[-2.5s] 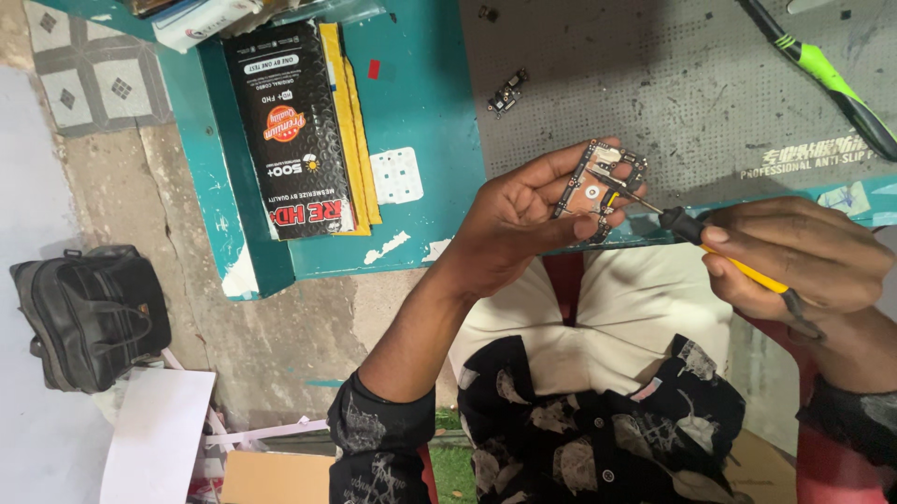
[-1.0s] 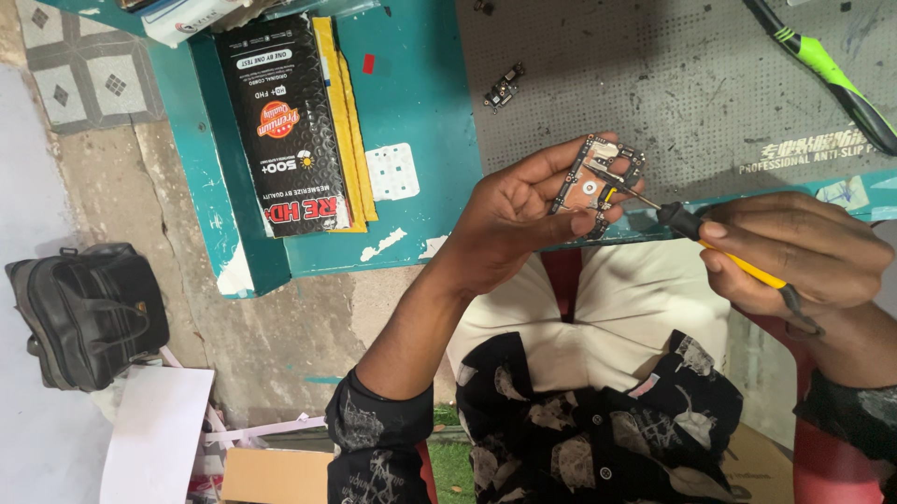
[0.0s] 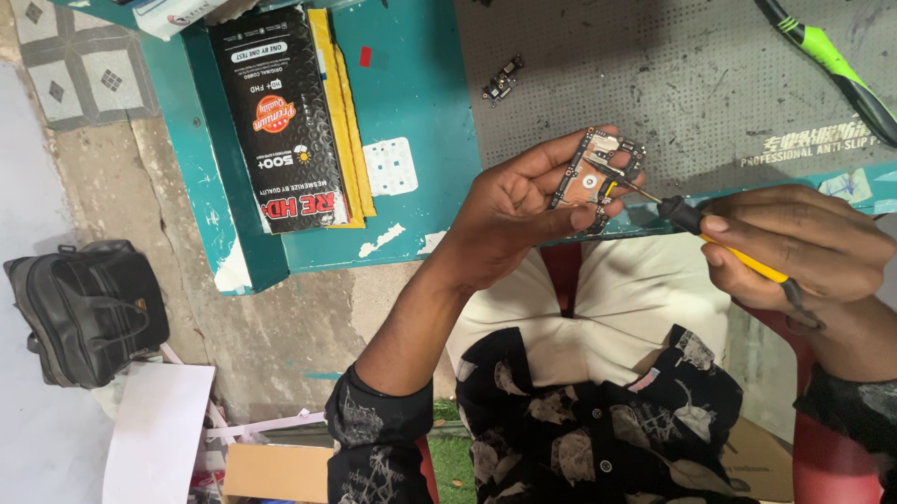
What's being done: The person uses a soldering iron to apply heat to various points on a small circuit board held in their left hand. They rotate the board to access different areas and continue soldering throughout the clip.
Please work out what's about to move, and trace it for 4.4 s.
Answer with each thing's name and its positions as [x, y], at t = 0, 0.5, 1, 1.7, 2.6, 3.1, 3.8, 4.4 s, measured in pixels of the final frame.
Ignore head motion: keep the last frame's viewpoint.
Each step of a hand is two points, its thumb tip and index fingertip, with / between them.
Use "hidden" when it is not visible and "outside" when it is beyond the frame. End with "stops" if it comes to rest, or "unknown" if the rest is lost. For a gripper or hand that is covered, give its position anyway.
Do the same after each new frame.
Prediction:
left hand: [592, 217]/[604, 132] [591, 217]/[603, 134] [587, 211]/[604, 129] [590, 206]/[603, 135] [588, 205]/[605, 135] [587, 205]/[607, 127] [588, 207]/[601, 134] [585, 203]/[602, 114]

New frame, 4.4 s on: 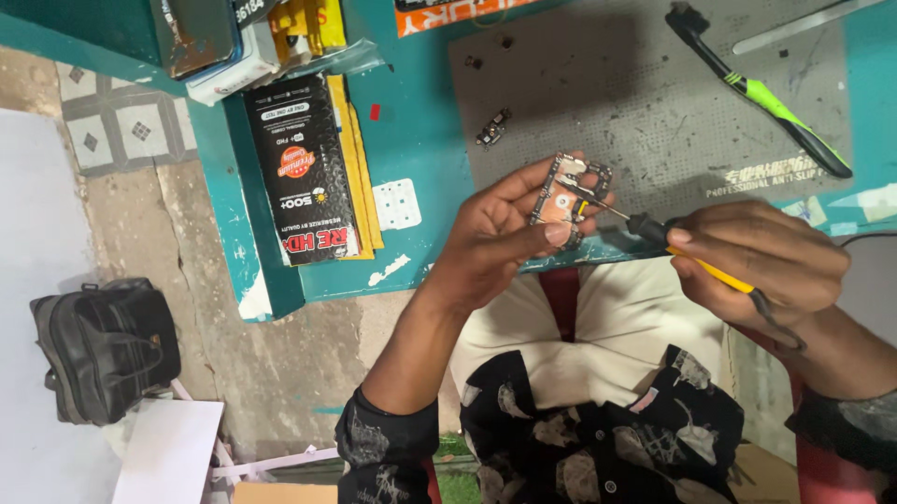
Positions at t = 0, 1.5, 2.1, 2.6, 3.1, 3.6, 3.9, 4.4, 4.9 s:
small circuit board with copper shield: [569, 197] [579, 79] [579, 78] [582, 69] [583, 68] [560, 57] [560, 59] [556, 62] [585, 99]
yellow and black soldering iron: [652, 231] [689, 127] [683, 127] [681, 122] [681, 124] [759, 112] [755, 109] [742, 109] [721, 115]
left hand: [563, 229]/[576, 157] [561, 115]/[584, 47] [565, 119]/[583, 43] [572, 92]/[592, 35] [568, 81]/[588, 27] [569, 48]/[579, 24] [570, 48]/[577, 28] [567, 51]/[576, 31] [591, 94]/[600, 62]
right hand: [675, 252]/[679, 234] [706, 151]/[715, 128] [703, 150]/[710, 124] [698, 147]/[710, 121] [700, 154]/[708, 128] [778, 153]/[782, 115] [773, 147]/[785, 111] [754, 147]/[767, 115] [737, 147]/[749, 116]

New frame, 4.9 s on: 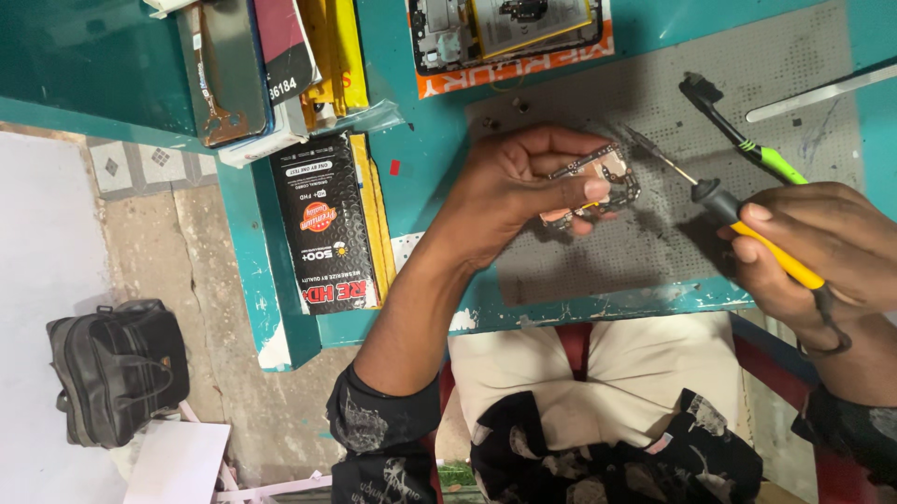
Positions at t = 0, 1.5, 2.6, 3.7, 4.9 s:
small circuit board with copper shield: [590, 185] [568, 179] [571, 179] [575, 176] [577, 175]
yellow and black soldering iron: [719, 203] [697, 225] [700, 224] [701, 218] [701, 216]
left hand: [596, 186]/[605, 147] [584, 184]/[590, 144] [580, 185]/[587, 135] [577, 178]/[588, 136] [575, 178]/[587, 138]
right hand: [733, 233]/[746, 209] [719, 254]/[722, 228] [713, 251]/[722, 230] stops

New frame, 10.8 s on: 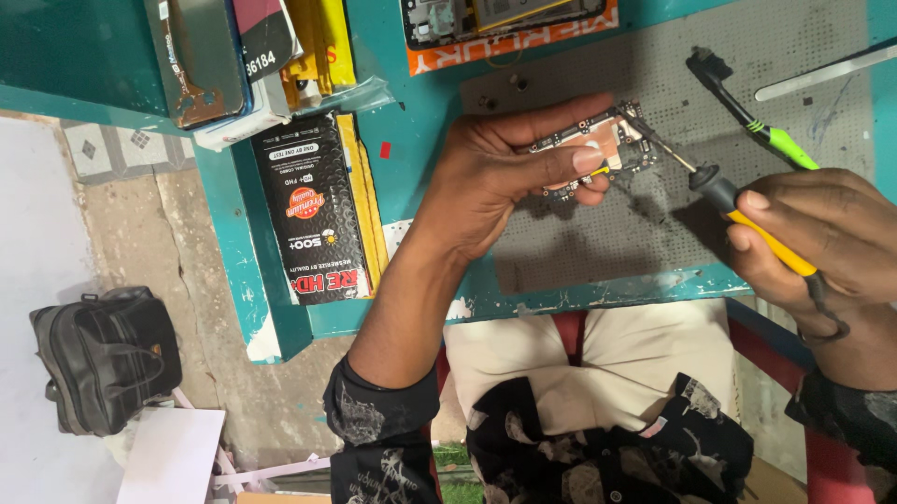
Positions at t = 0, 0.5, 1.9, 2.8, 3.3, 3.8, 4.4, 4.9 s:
small circuit board with copper shield: [594, 148] [584, 153] [571, 152] stops
yellow and black soldering iron: [716, 189] [713, 197] [697, 205] [695, 203] [695, 201] [696, 201] [697, 200] [705, 193]
left hand: [586, 157]/[600, 102] [580, 158]/[599, 108] [527, 125]/[582, 84] stops
right hand: [729, 226]/[740, 196] [726, 228]/[742, 203] [717, 229]/[725, 205] [713, 231]/[720, 206] [721, 230]/[725, 202] [714, 227]/[724, 202] [717, 227]/[727, 202] [727, 226]/[736, 194]

